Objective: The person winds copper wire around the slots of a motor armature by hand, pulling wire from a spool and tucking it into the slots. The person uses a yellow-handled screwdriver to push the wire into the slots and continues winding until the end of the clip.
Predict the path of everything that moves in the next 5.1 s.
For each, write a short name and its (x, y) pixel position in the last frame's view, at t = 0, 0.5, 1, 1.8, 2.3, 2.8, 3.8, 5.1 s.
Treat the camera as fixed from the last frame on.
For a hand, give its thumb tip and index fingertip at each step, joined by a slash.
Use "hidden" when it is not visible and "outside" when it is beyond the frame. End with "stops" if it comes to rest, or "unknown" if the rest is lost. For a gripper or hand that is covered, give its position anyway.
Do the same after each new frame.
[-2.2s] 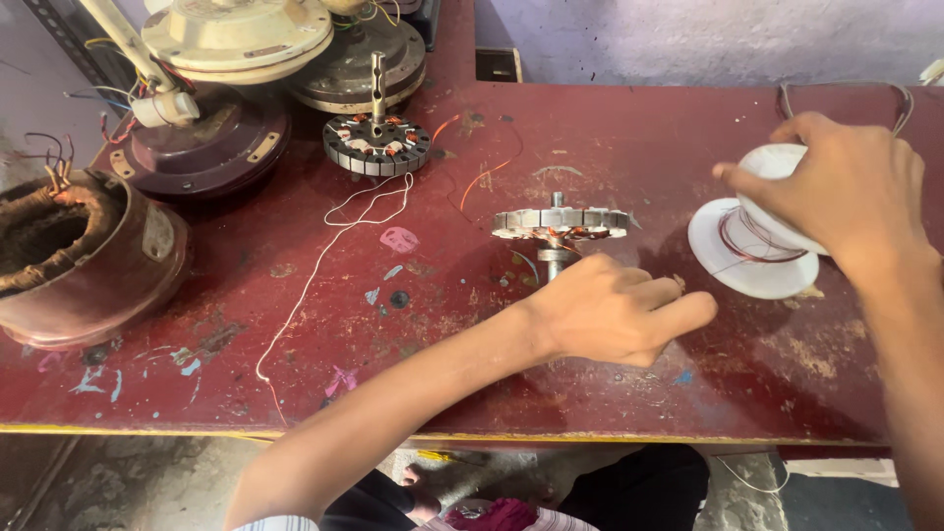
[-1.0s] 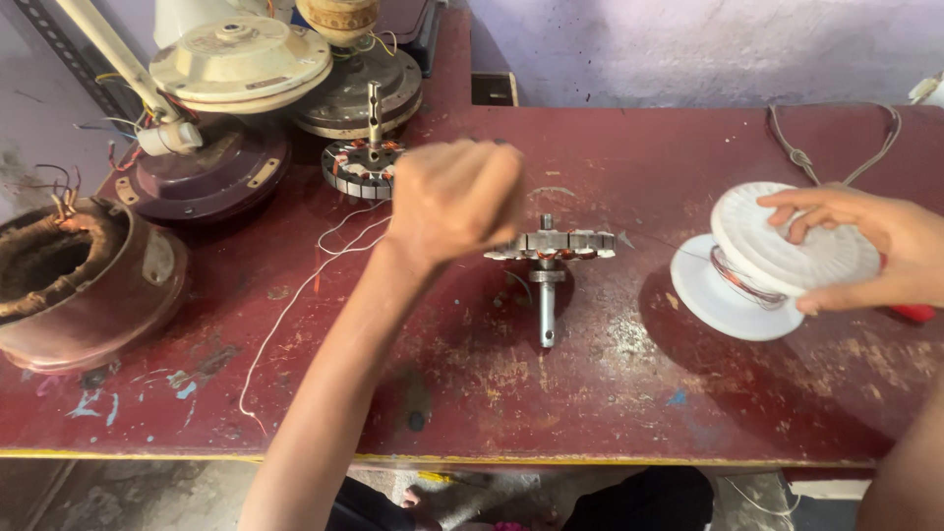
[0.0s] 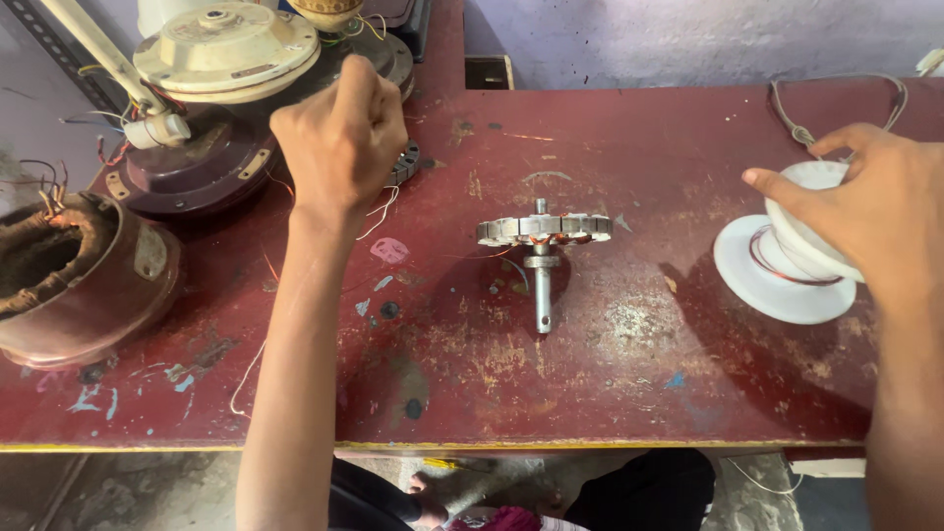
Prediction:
white plastic wire spool: (805, 243) (781, 244) (769, 267) (790, 255) (809, 260) (786, 235) (777, 212) (797, 210)
length of thin copper wire: (386, 100) (270, 112) (270, 112) (551, 181) (610, 168) (720, 192) (635, 478) (469, 439)
left hand: (373, 76)/(366, 101) (593, 191)/(584, 83) (668, 290)/(706, 220) (674, 251)/(638, 236) (649, 246)/(622, 210) (761, 181)/(698, 211) (608, 512)/(625, 468) (463, 435)/(452, 447)
right hand: (764, 185)/(829, 153) (789, 284)/(784, 202) (763, 300)/(746, 233) (807, 311)/(770, 230) (826, 314)/(794, 243) (782, 264)/(783, 207) (752, 182)/(794, 178) (634, 329)/(603, 322)

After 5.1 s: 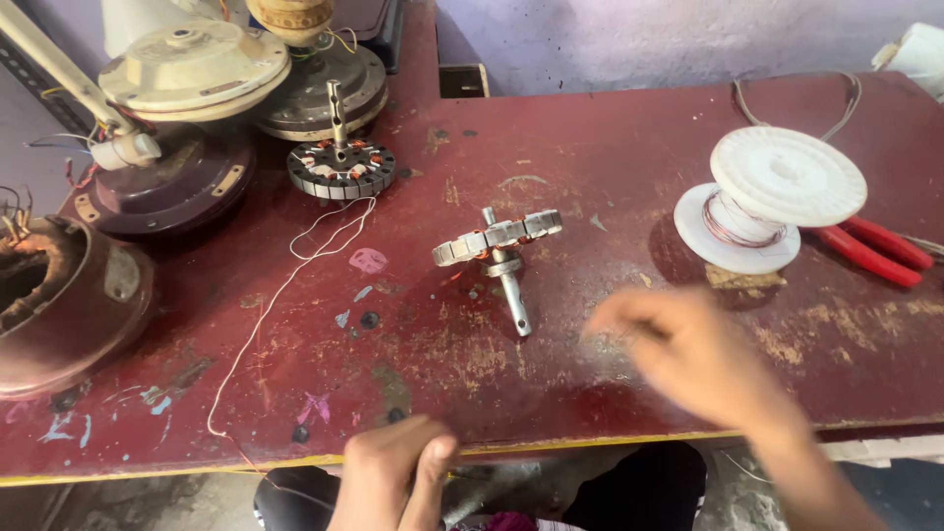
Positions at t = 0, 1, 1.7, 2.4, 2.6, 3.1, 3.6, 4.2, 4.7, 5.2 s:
motor armature with steel shaft: (499, 240) (499, 240) (470, 251) (482, 248) (520, 242) (513, 231) (530, 231) (502, 221) stops
length of thin copper wire: (454, 447) (516, 250) (447, 278) (514, 299) (560, 318) (553, 305) (524, 300) (501, 267) (508, 253) (521, 239)
left hand: (447, 443)/(437, 456) (525, 302)/(518, 298) (447, 286)/(423, 305) (512, 309)/(498, 305) (556, 348)/(535, 336) (567, 365)/(546, 355) (523, 217)/(536, 178) (499, 244)/(496, 201) stops
right hand: (610, 326)/(580, 322) (522, 320)/(491, 276) (839, 266)/(823, 256) unknown

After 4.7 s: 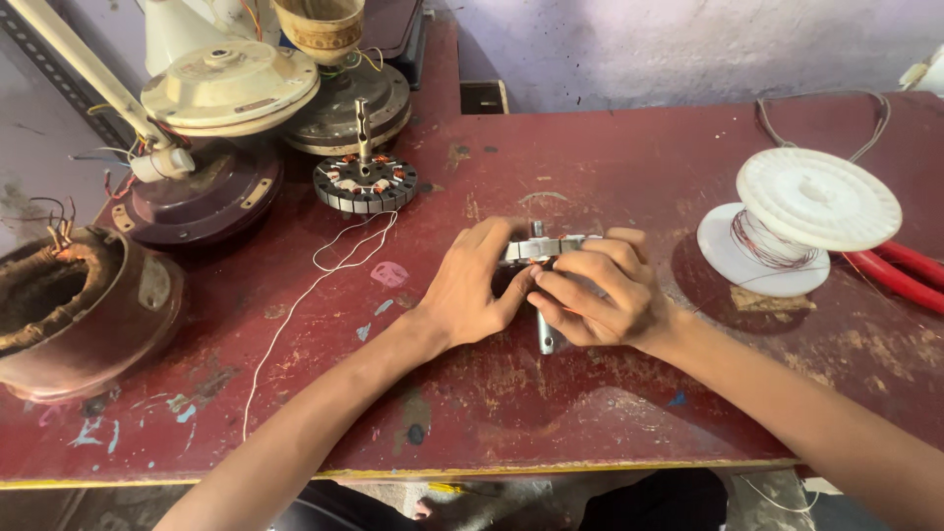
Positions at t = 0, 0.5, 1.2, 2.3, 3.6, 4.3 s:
length of thin copper wire: (534, 280) (548, 267) (593, 298) (624, 269) (632, 240) (651, 234)
left hand: (533, 273)/(529, 230) (527, 275)/(526, 233) (530, 275)/(530, 232) (532, 273)/(530, 231) (539, 276)/(530, 226) (557, 274)/(537, 231)
right hand: (535, 297)/(544, 278) (543, 287)/(546, 257) (544, 272)/(546, 251) (560, 250)/(567, 231) (580, 229)/(582, 227) (585, 206)/(583, 208)

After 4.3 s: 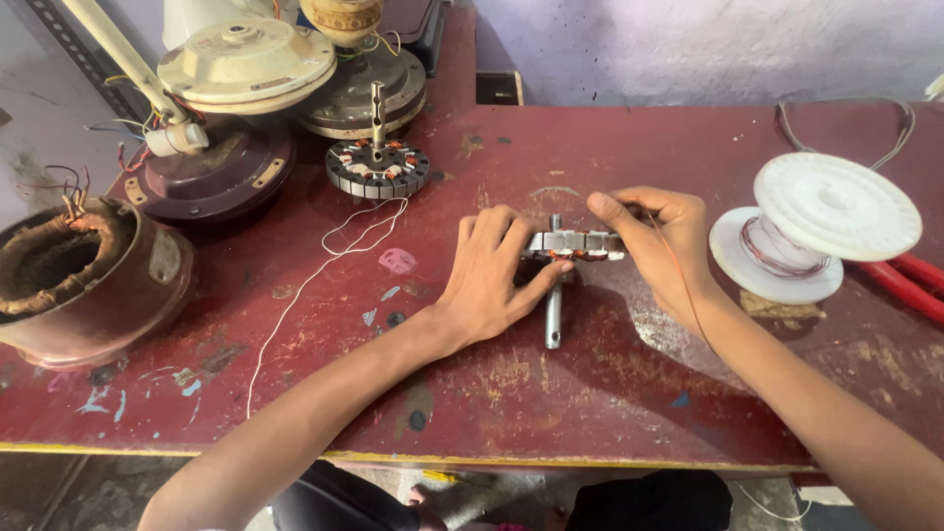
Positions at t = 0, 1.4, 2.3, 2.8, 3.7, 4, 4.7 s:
length of thin copper wire: (661, 236) (640, 236) (561, 291) (570, 290) (535, 304) (530, 295) (524, 319)
left hand: (564, 272)/(546, 227) (536, 268)/(541, 223) (535, 265)/(562, 215) (533, 284)/(555, 218) (527, 274)/(530, 225) (528, 280)/(523, 224) (525, 284)/(520, 228)
right hand: (596, 205)/(594, 207) (635, 195)/(620, 215) (559, 296)/(575, 303) (569, 296)/(591, 313) (537, 335)/(557, 343) (526, 336)/(556, 348) (518, 366)/(548, 372)

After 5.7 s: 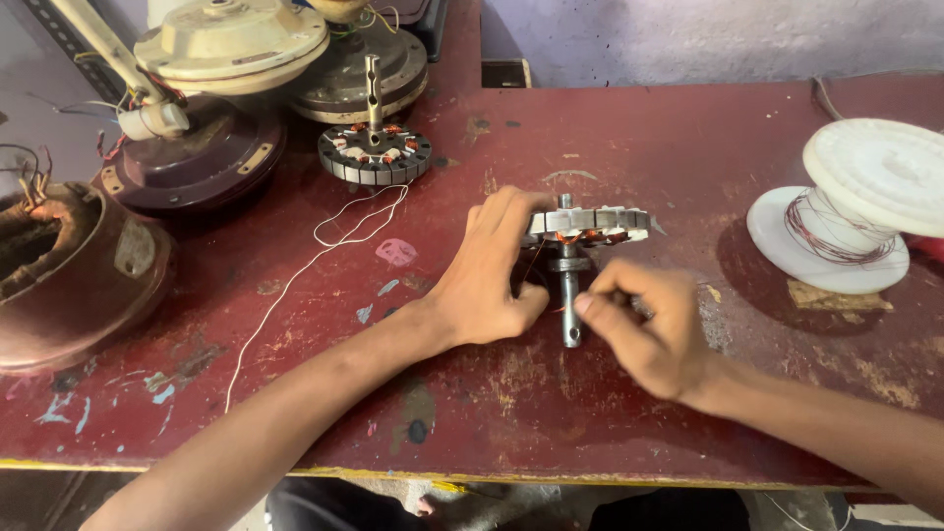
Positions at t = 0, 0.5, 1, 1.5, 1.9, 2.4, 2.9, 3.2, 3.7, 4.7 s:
length of thin copper wire: (569, 305) (589, 261) (592, 276) (535, 257) (540, 262) (542, 261) (541, 248) (534, 250) (596, 256) (627, 283)
left hand: (527, 290)/(551, 208) (531, 282)/(549, 205) (524, 285)/(548, 206) (529, 288)/(545, 200) (535, 291)/(555, 200) (545, 287)/(555, 196) (544, 270)/(553, 198) stops
right hand: (586, 308)/(594, 324) (623, 246)/(643, 270) (618, 265)/(625, 253) (568, 267)/(606, 192) (578, 238)/(593, 206) (586, 235)/(601, 212) (583, 252)/(599, 198) (604, 249)/(628, 209) (606, 256)/(617, 252) (598, 276)/(616, 269)

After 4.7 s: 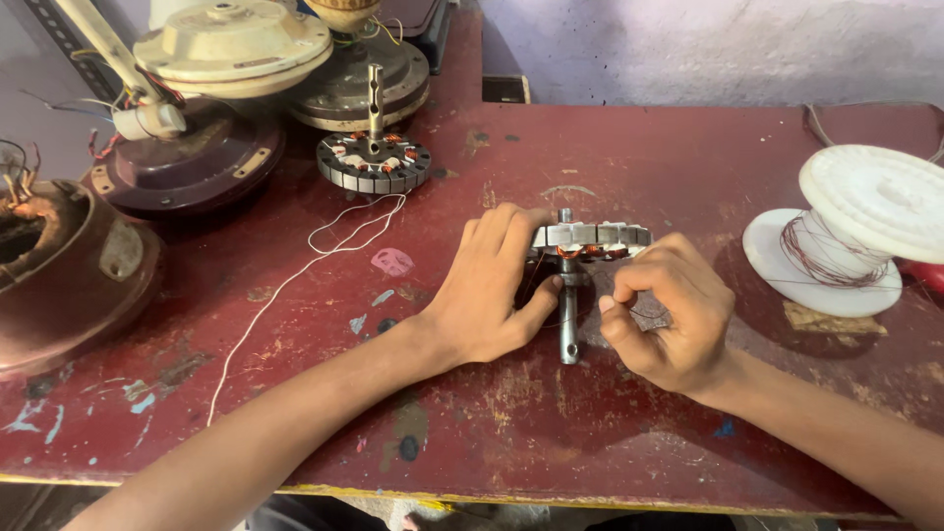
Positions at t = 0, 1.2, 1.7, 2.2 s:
length of thin copper wire: (634, 310) (559, 265) stops
right hand: (605, 302)/(623, 295) (617, 282)/(559, 263) (634, 292)/(567, 268) (625, 281)/(559, 264)

